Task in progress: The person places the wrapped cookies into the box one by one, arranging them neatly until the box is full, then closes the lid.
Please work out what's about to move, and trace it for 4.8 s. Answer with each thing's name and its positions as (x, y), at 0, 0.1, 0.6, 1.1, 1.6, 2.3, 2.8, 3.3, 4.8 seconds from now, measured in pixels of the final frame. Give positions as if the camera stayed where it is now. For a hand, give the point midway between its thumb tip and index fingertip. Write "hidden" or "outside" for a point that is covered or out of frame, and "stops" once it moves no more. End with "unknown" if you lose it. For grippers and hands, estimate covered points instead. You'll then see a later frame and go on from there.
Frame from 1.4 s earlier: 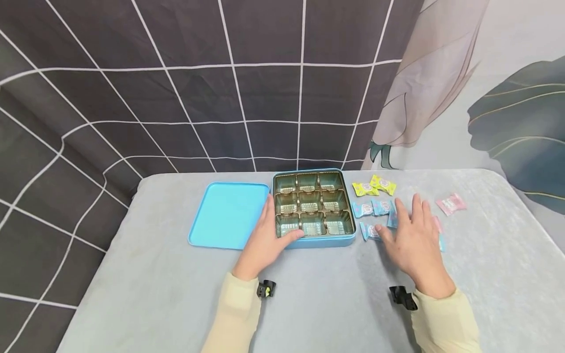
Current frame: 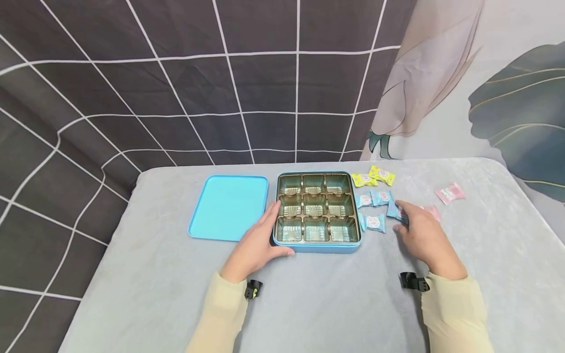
blue wrapped cookie: (395, 209) (395, 209) (396, 212) (394, 214) (395, 217) (391, 211) (383, 202) (374, 197) (347, 194)
right hand: (402, 215) (402, 216) (403, 216) (400, 214) (402, 219) (398, 215) (387, 203) (378, 196) (355, 196)

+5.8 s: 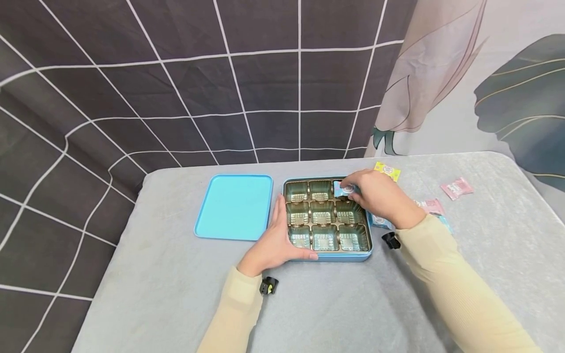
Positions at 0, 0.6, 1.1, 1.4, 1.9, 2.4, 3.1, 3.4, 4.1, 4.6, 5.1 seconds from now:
right hand: (352, 189) (350, 191) (347, 193) (347, 193) (346, 192) (346, 190) (352, 186) (360, 183) (374, 186) (380, 195) (382, 202)

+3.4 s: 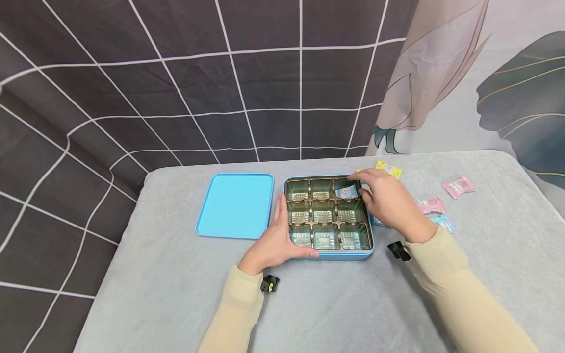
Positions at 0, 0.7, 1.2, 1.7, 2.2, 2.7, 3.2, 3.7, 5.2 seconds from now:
right hand: (361, 182) (375, 184) (381, 194) (384, 201) (382, 205) (380, 211) stops

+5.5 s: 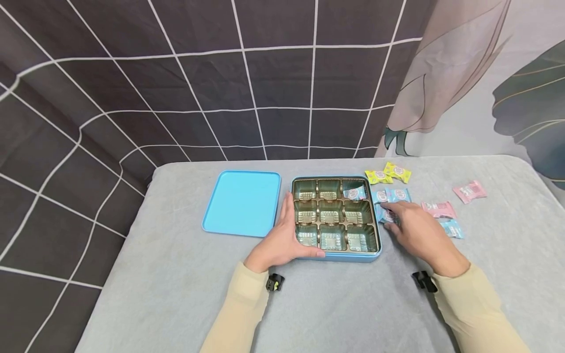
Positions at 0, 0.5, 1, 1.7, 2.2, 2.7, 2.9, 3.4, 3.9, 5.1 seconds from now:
blue wrapped cookie: (387, 215) (388, 208) (389, 203) (386, 201) (382, 197) (378, 194) (376, 192) (371, 191) (363, 190) (349, 184)
right hand: (388, 213) (392, 208) (394, 204) (389, 201) (385, 197) (381, 194) (379, 194) (375, 192) (365, 190) (352, 186)

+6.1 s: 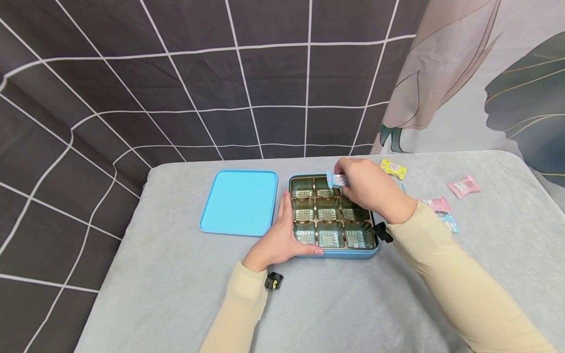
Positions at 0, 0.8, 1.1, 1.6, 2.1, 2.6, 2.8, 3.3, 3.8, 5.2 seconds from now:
blue wrapped cookie: (337, 180) (329, 181) (327, 182) (325, 186) (323, 186) (322, 188) stops
right hand: (346, 179) (336, 180) (334, 181) (333, 184) (331, 185) (330, 188) (331, 189) (331, 192) (328, 190) (328, 186)

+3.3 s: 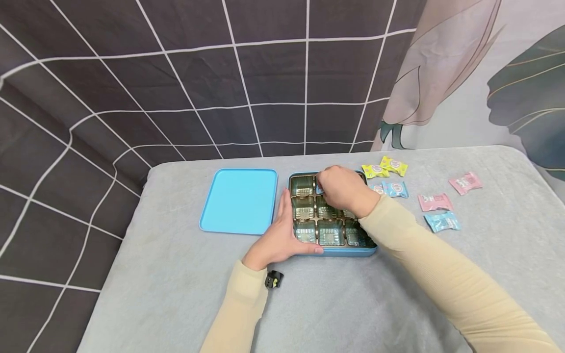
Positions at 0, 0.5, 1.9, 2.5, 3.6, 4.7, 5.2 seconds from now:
right hand: (331, 190) (328, 188) (328, 184) (339, 180) (373, 177) (405, 190) (407, 190)

